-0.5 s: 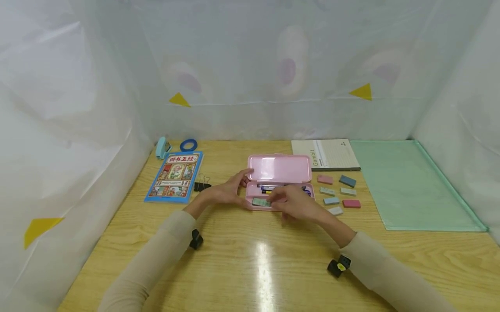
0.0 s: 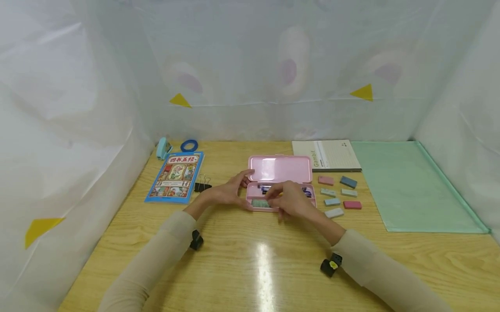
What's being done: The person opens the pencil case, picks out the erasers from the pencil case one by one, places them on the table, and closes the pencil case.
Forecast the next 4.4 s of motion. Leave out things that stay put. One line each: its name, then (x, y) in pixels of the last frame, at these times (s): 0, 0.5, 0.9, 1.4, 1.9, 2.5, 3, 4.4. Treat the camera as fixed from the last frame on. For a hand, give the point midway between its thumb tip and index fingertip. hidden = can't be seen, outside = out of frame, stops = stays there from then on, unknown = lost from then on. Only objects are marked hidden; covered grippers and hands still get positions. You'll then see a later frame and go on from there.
green patterned eraser: (263, 204) (267, 200) (300, 200) (347, 201) (360, 218) stops
pink pencil case: (280, 183) (280, 183) (280, 183) (280, 183) (280, 183) (280, 183) (280, 183) (282, 194)
right hand: (269, 202) (275, 198) (308, 197) (356, 199) (369, 214) (363, 197) (331, 166) (297, 189)

